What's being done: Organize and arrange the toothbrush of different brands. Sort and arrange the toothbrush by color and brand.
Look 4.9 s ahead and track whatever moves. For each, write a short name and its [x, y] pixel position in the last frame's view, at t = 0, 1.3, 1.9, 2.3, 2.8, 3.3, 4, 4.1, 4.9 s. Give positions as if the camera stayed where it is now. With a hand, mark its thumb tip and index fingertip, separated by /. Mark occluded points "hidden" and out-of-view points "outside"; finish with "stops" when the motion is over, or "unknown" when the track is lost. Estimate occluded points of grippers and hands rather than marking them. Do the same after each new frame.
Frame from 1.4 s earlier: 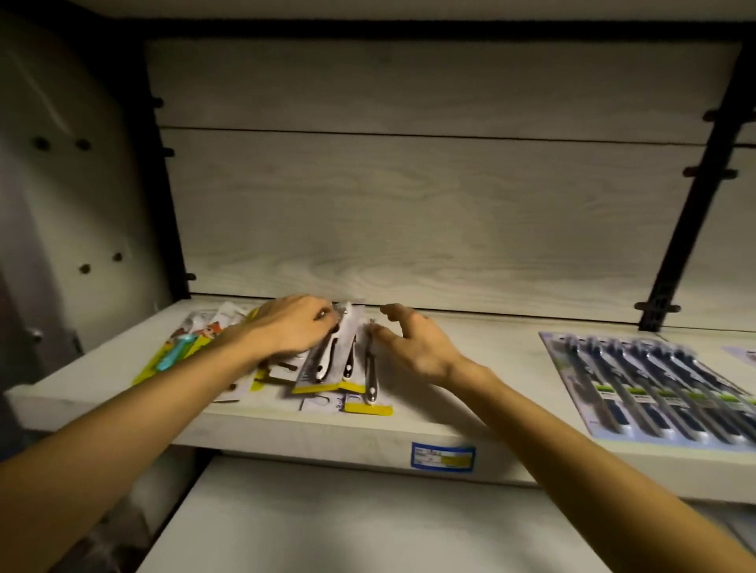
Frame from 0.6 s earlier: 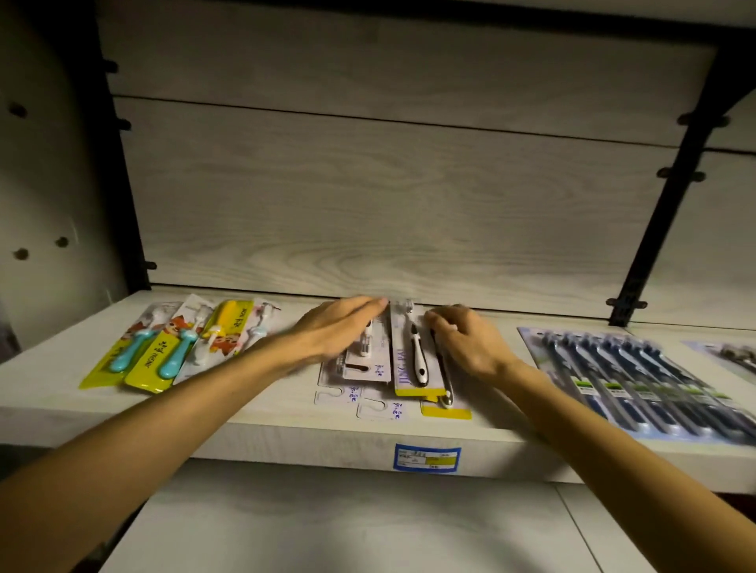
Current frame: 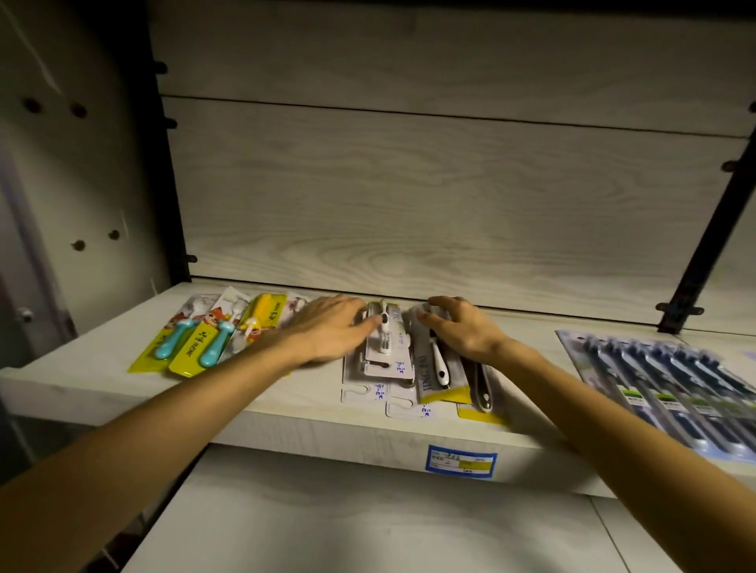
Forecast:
brown toothbrush pack: [478, 378] [550, 352] [562, 332] [516, 349] [495, 347] [500, 361] [519, 362] [515, 358] [509, 366]
brown toothbrush pack: [405, 393] [405, 393] [424, 364] [425, 345] [442, 289] [417, 360] [421, 316] [416, 296] [411, 337]
black toothbrush pack: hidden [500, 347] [519, 374] stops
white and black toothbrush pack: [437, 357] [486, 361] stops
white and black toothbrush pack: [386, 340] [407, 350] stops
left hand: [380, 317]/[365, 317] [396, 319]/[405, 309] [424, 330]/[395, 329] [424, 303]/[395, 311] [401, 237]/[403, 243] [443, 310]/[424, 300] [437, 272]/[427, 273] [432, 255]/[424, 253] [412, 317]/[390, 313]
right hand: [420, 310]/[425, 311] [536, 288]/[518, 273] [537, 265]/[518, 249] [506, 284]/[483, 263] [486, 291]/[473, 264] [488, 313]/[477, 287] [509, 313]/[501, 284] [506, 307]/[500, 278] [494, 318]/[484, 291]

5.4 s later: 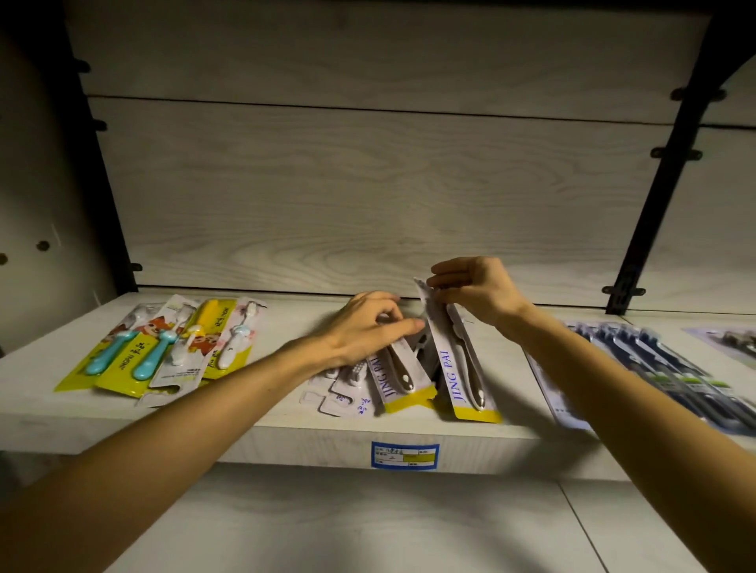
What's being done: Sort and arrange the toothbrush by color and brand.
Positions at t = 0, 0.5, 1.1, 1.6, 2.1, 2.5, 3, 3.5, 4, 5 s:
brown toothbrush pack: [461, 352] [400, 348] [319, 352] [314, 347] [294, 344] [295, 345] [299, 353] [278, 366] [302, 362] [302, 362]
brown toothbrush pack: [397, 364] [337, 340] [270, 366] stops
white and black toothbrush pack: [352, 380] [353, 343] [353, 343] [371, 362] [337, 351] [341, 333] [362, 304] [362, 351] [378, 357] [430, 332]
white and black toothbrush pack: [325, 380] [326, 326] [326, 326] [326, 326] [326, 326] [355, 367] [391, 357] [391, 357] [339, 377] [406, 322]
left hand: [423, 326]/[403, 335] [350, 280]/[357, 266] [340, 303]/[347, 310] [333, 299]/[335, 303] [311, 294]/[316, 299] [317, 294]/[317, 301] [325, 299]/[321, 299] [348, 306]/[339, 304] [384, 318]/[367, 314] [368, 288]/[367, 293]
right hand: [437, 299]/[436, 276] [401, 296]/[395, 277] [379, 298]/[367, 282] [412, 326]/[401, 312] [348, 341]/[327, 314] [365, 326]/[344, 320] [407, 295]/[398, 291] [385, 319]/[378, 320] [398, 332]/[383, 320] [468, 306]/[472, 302]

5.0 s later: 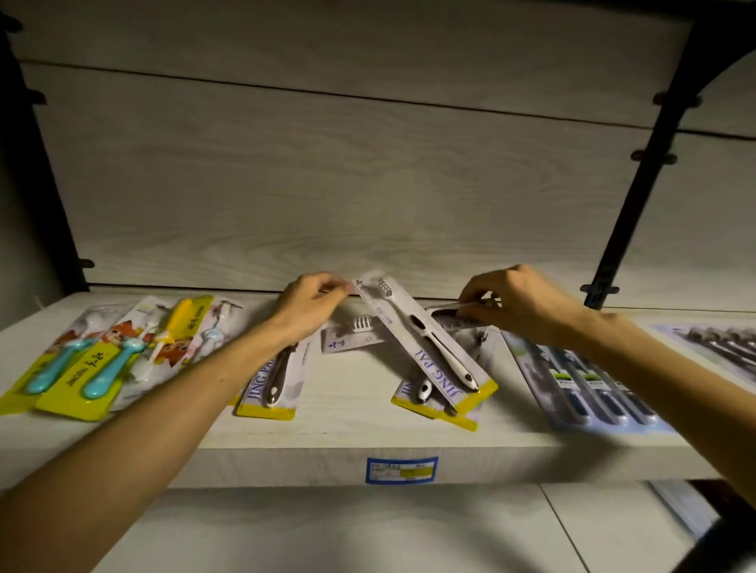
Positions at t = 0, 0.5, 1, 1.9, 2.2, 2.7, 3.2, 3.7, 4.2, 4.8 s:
brown toothbrush pack: [278, 370] [278, 370] [278, 370] [278, 370] [278, 370] [278, 370] [278, 370] [278, 370] [294, 362] [334, 362]
brown toothbrush pack: [245, 372] [245, 372] [245, 372] [245, 372] [245, 372] [245, 372] [245, 372] [245, 372] [249, 368] [286, 377]
black toothbrush pack: [458, 399] [458, 399] [459, 386] [460, 375] [455, 379] [462, 379] [460, 378] [490, 385] [491, 389] [493, 394]
white and black toothbrush pack: [425, 385] [425, 385] [429, 376] [431, 368] [423, 376] [430, 376] [430, 374] [461, 380] [466, 386] [466, 386]
white and black toothbrush pack: [423, 337] [405, 366] [394, 376] [353, 376] [351, 377] [357, 379] [367, 371] [395, 372] stops
white and black toothbrush pack: [396, 325] [428, 340] [423, 346] [389, 377] [387, 376] [395, 375] [399, 368] [428, 374] stops
left hand: [353, 289]/[352, 293] [386, 324]/[370, 293] [375, 335]/[356, 335] [404, 329]/[390, 313] [407, 324]/[395, 316] [409, 319]/[388, 318] [361, 313]/[349, 297] [391, 334]/[381, 322] [334, 315]/[323, 291] [350, 312]/[351, 303]
right hand: [459, 308]/[462, 303] [444, 338]/[441, 319] [433, 342]/[440, 330] [430, 326]/[455, 335] [423, 328]/[422, 320] [442, 313]/[432, 315] [400, 311]/[399, 297] [410, 320]/[407, 313] [381, 318]/[384, 308] [412, 322]/[414, 313]

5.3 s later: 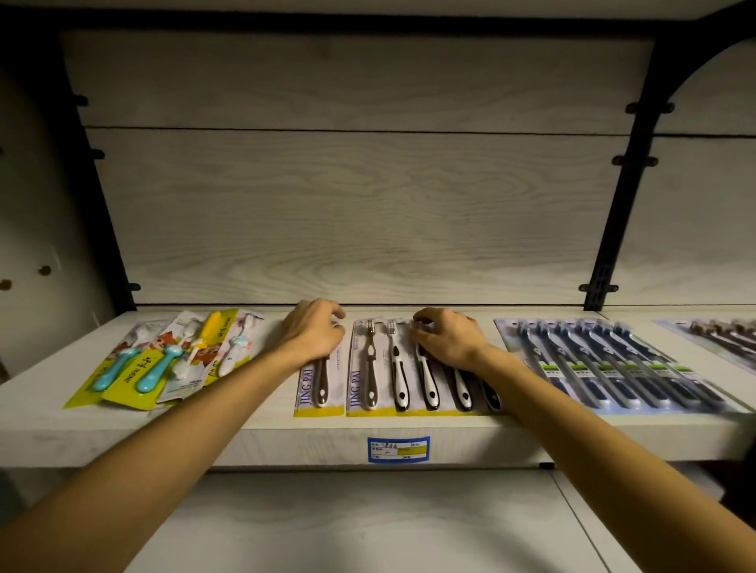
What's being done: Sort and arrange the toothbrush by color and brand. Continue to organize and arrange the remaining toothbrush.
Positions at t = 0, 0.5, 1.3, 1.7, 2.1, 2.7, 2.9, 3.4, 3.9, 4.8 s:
brown toothbrush pack: [321, 372] [331, 371] [350, 361] [335, 366] stops
black toothbrush pack: [489, 388] [489, 388] [485, 385] [456, 364] stops
white and black toothbrush pack: [459, 378] [459, 378] [459, 377] [433, 366] stops
yellow children's toothbrush pack: [200, 352] [200, 352] [200, 352] [200, 352] [200, 352] [234, 357] [225, 359] [207, 360] [222, 353] [199, 324]
yellow children's toothbrush pack: hidden hidden hidden hidden hidden hidden hidden [154, 365] [160, 365] [170, 366]
white children's toothbrush pack: [236, 348] [236, 348] [236, 348] [236, 348] [236, 348] [264, 357] stops
left hand: [340, 322]/[342, 313] [353, 321]/[364, 319] [403, 356]/[397, 334] [328, 324]/[330, 316] [207, 325]/[204, 319] [185, 326]/[197, 310] [186, 325]/[195, 309] [153, 310]/[161, 310] [175, 339]/[183, 329] [183, 343]/[195, 334]
right hand: [412, 327]/[414, 320] [411, 328]/[417, 321] [410, 338]/[414, 316] [354, 320]/[362, 298] [222, 318]/[246, 301] [255, 321]/[260, 329] [220, 340]/[246, 338] [208, 340]/[235, 342] [231, 347]/[257, 347] [253, 317]/[258, 320]

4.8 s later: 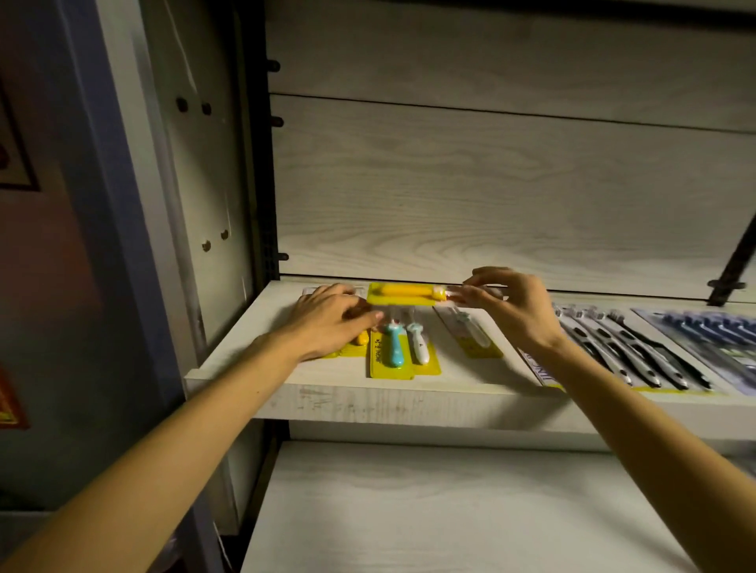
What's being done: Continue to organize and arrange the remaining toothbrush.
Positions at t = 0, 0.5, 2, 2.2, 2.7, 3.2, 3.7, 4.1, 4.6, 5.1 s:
yellow children's toothbrush pack: [428, 294] [407, 340] [500, 359] [500, 359] [502, 344] [497, 349] [508, 339] [510, 338] [508, 342] [504, 352]
yellow children's toothbrush pack: [358, 334] [356, 324] [484, 328] [471, 329] [450, 339] [405, 334] [457, 337] [458, 340] [460, 337] [466, 344]
white children's toothbrush pack: [471, 330] [471, 330] [471, 330] [471, 330] [457, 331] [443, 333] [434, 331] [434, 331] [418, 332] [420, 333]
left hand: [380, 313]/[372, 306] [360, 296]/[353, 281] [487, 280]/[470, 295] [476, 284]/[468, 287] [466, 299]/[454, 297] [423, 296]/[411, 294] [468, 292]/[450, 295] [437, 290]/[419, 284] [410, 296]/[412, 292] [409, 293]/[416, 290]
right hand: [464, 291]/[463, 294] [441, 300]/[429, 299] [506, 287]/[495, 284] [488, 292]/[486, 299] [477, 306]/[465, 304] [462, 319]/[458, 317] [477, 306]/[474, 318] [461, 297]/[459, 290] [450, 311]/[444, 308] [451, 311]/[441, 293]

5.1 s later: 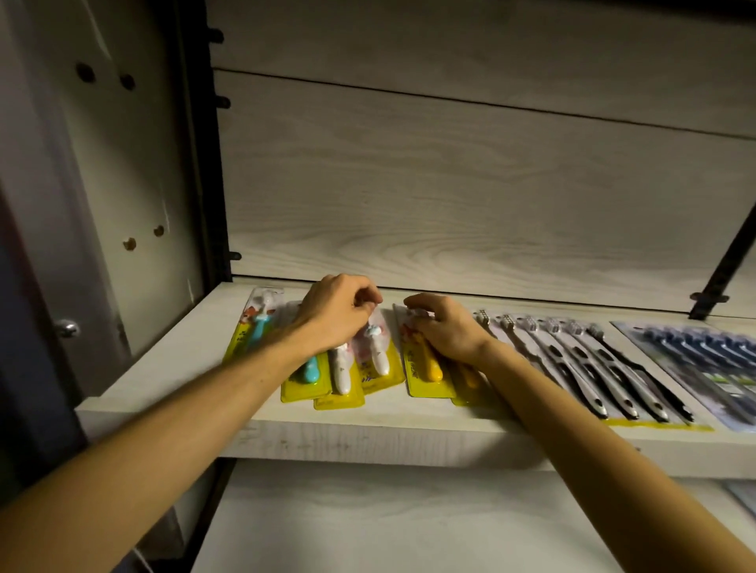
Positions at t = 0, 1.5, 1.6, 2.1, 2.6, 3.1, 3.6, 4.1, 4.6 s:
teal children's toothbrush pack: [255, 326] [255, 326] [255, 326] [255, 326] [251, 341] [271, 347] [289, 364] [296, 354] [289, 352]
teal children's toothbrush pack: [308, 364] [313, 365] [314, 364] [335, 360] [325, 356] [325, 356] [325, 356] [332, 355] [331, 358]
yellow children's toothbrush pack: [470, 375] [470, 375] [470, 375] [470, 375] [470, 375] [470, 375] [470, 375] [444, 395] hidden
yellow children's toothbrush pack: [426, 356] [426, 356] [426, 356] [426, 356] [426, 356] [426, 356] [426, 356] [414, 374] hidden
white children's toothbrush pack: [377, 350] [393, 365] [394, 365] [388, 364] stops
white children's toothbrush pack: [340, 365] [353, 365] [355, 359] [357, 361] [357, 361] [357, 361] [357, 361] [356, 358] [355, 356]
left hand: [370, 302]/[378, 299] [369, 320]/[356, 322] [368, 309]/[358, 313] [353, 301]/[357, 298] [304, 300]/[290, 285] [310, 299]/[308, 290] [329, 307]/[324, 305] [366, 361]/[352, 325] [375, 372]/[355, 325]
right hand: [417, 322]/[407, 302] [387, 325]/[391, 315] [387, 326]/[391, 315] [389, 312]/[389, 311] [379, 324]/[388, 326] [377, 322]/[386, 323] [378, 323]/[386, 317] [378, 341]/[383, 333] [374, 349]/[385, 320]

